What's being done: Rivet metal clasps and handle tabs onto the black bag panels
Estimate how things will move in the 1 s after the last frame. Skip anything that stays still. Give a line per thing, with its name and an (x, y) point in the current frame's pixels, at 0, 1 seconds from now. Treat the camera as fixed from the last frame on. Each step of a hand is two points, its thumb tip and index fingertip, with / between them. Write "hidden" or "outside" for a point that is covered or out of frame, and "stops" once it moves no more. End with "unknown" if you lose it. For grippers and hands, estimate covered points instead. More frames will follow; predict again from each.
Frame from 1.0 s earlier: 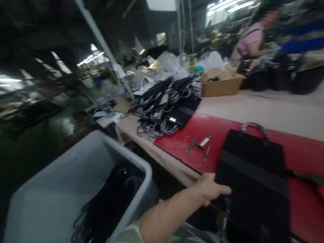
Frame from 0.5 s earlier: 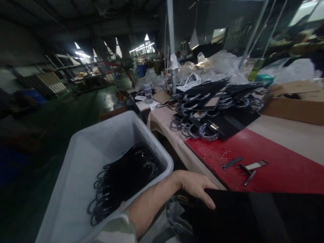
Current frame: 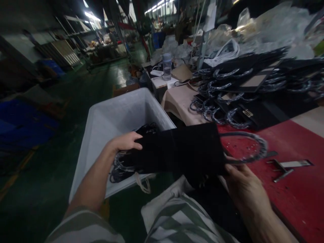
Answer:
black bag panel with handles: (177, 152) (147, 155)
right hand: (228, 167)/(227, 159) (227, 188)/(226, 189)

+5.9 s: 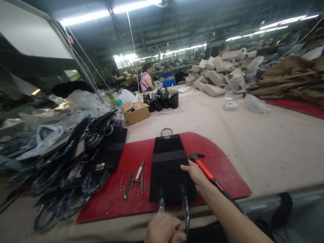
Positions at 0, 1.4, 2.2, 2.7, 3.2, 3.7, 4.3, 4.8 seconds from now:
black bag panel with handles: (171, 165) (163, 161) (168, 163) (167, 160) (167, 161) (168, 162) (169, 162) (169, 166)
two-pronged metal punch: (139, 173) (139, 173) (139, 173) (139, 173) (139, 173) (133, 167) (133, 167) (148, 182)
left hand: (170, 219)/(173, 215) (161, 199)/(162, 208) (175, 201)/(176, 216) (163, 202)/(165, 212) (126, 177)/(122, 181) (132, 173)/(129, 179) (132, 174)/(130, 175) (156, 190)/(154, 185)
right hand: (180, 166)/(177, 159) (168, 153)/(165, 149) (201, 173)/(202, 168) (177, 188)/(175, 180) (177, 189)/(176, 180) (178, 191)/(175, 181) (188, 202)/(187, 187) (191, 215)/(190, 213)

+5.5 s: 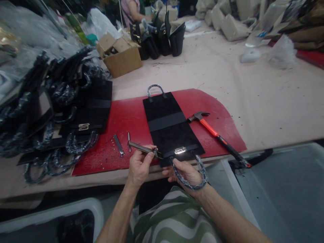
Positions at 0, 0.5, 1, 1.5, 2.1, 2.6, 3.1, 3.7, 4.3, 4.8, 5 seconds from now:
black bag panel with handles: (170, 126) (170, 126) (171, 126) (168, 126) (168, 125) (167, 119) stops
orange-handled claw hammer: (215, 134) (215, 134) (215, 134) (215, 134) (215, 134) (215, 134) (215, 134) (218, 133) (252, 115) (282, 137) (211, 152)
two-pronged metal punch: (142, 148) (142, 150) (144, 153) (142, 149) (142, 151) (149, 138) (155, 144) (160, 143) (161, 141) (161, 143) (162, 145)
left hand: (152, 153)/(152, 148) (152, 154)/(153, 150) (154, 158)/(155, 154) (151, 154)/(152, 151) (153, 157)/(153, 153) (155, 144)/(157, 140) (160, 149)/(161, 146) (161, 149)/(164, 144) (161, 149)/(164, 145) stops
right hand: (173, 159)/(167, 165) (168, 164)/(164, 168) (166, 166)/(164, 173) (167, 164)/(165, 172) (165, 163)/(163, 172) (163, 150)/(161, 155) (175, 169)/(173, 168) (220, 137)/(222, 137) (235, 132)/(230, 143) (250, 148)/(241, 156) (210, 155)/(216, 161)

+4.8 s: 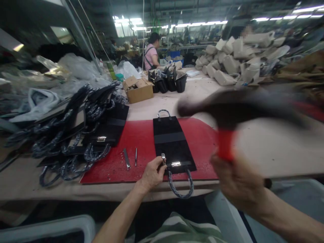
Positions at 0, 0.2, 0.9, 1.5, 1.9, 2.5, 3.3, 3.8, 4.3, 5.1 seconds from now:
black bag panel with handles: (171, 142) (171, 142) (171, 142) (169, 150) (170, 151) (163, 146) (164, 146) (163, 146) (162, 145) (161, 144)
orange-handled claw hammer: (227, 148) (202, 166) (215, 166) stops
two-pronged metal punch: (164, 159) (164, 161) (165, 171) (169, 162) (164, 163) (163, 165) (166, 161) (166, 158) (169, 158) (173, 158)
left hand: (164, 165)/(166, 164) (164, 165)/(166, 164) (165, 170)/(168, 168) (174, 168)/(175, 166) (171, 168)/(171, 167) (171, 171)/(171, 168) (171, 168)/(173, 165) (172, 166)/(173, 163) (174, 166)/(176, 162) (175, 165)/(177, 161)
right hand: (217, 156)/(216, 164) (202, 169)/(207, 176) (189, 176)/(190, 182) (176, 198)/(179, 201) (185, 182)/(182, 184) (181, 177)/(179, 181) (182, 180)/(178, 179) (181, 179)/(180, 181) (181, 176)/(181, 180) (210, 171)/(210, 167)

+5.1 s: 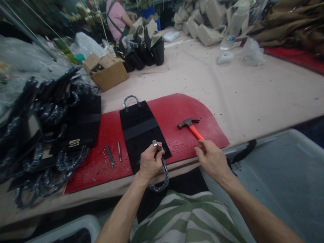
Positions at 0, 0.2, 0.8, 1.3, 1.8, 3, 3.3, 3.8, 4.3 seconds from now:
orange-handled claw hammer: (202, 140) (203, 141) (213, 128) (197, 148) (216, 140) (197, 138) stops
two-pronged metal punch: (156, 145) (157, 145) (161, 144) (161, 146) (162, 145) (138, 143) (95, 153) (95, 164) (95, 164)
left hand: (161, 151)/(162, 147) (161, 151)/(163, 147) (162, 151)/(165, 149) (162, 152)/(165, 149) (162, 151)/(165, 150) (147, 146)/(149, 143) (105, 153)/(105, 159) (122, 163)/(120, 161) (145, 166)/(150, 166)
right hand: (198, 148)/(197, 144) (205, 146)/(206, 145) (203, 140)/(208, 148) (200, 151)/(209, 158) (210, 148)/(215, 157) (164, 160)/(163, 148) (165, 155)/(162, 149) (171, 151)/(163, 150) (173, 149)/(165, 151)

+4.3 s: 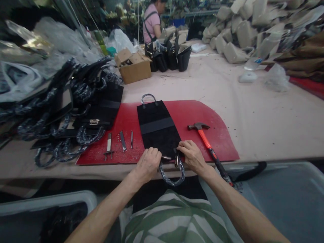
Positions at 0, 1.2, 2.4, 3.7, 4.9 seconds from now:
black bag panel with handles: (158, 130) (161, 129) (162, 128) stops
flat dark metal punch: (123, 141) (123, 141) (123, 141) (154, 145) (160, 150)
left hand: (154, 159)/(158, 160) (149, 164)/(159, 159) (126, 140)/(120, 146) (158, 148)/(157, 145) (161, 152)/(163, 149)
right hand: (183, 150)/(175, 150) (179, 158)/(176, 154) (175, 154)/(175, 151) (175, 155)/(176, 151) (184, 153)/(183, 148)

